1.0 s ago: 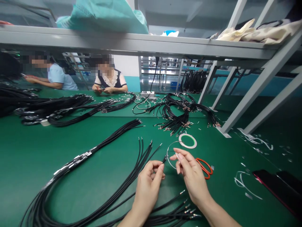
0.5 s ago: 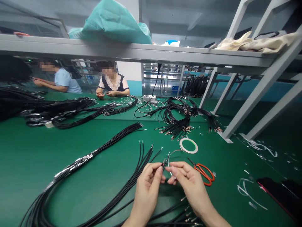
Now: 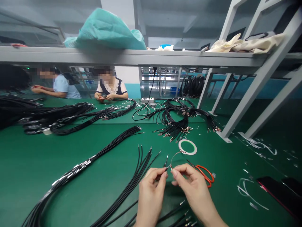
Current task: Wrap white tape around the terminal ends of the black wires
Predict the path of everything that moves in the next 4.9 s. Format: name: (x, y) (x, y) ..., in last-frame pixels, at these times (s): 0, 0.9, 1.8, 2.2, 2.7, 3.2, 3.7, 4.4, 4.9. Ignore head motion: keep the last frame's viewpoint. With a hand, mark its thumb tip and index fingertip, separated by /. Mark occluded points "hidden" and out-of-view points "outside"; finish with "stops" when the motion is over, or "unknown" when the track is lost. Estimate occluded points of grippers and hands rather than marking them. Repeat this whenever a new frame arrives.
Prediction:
left hand: (167, 174)/(169, 171) (166, 181)/(170, 173) (168, 180)/(171, 171) (170, 174)/(169, 172) (167, 173)/(170, 172) (162, 175)/(165, 172) (164, 178)/(165, 171) (165, 179)/(170, 174) (166, 179)/(172, 172)
right hand: (175, 172)/(174, 174) (170, 174)/(173, 180) (170, 172)/(173, 178) (169, 171)/(172, 178) (168, 174)/(169, 179) unknown

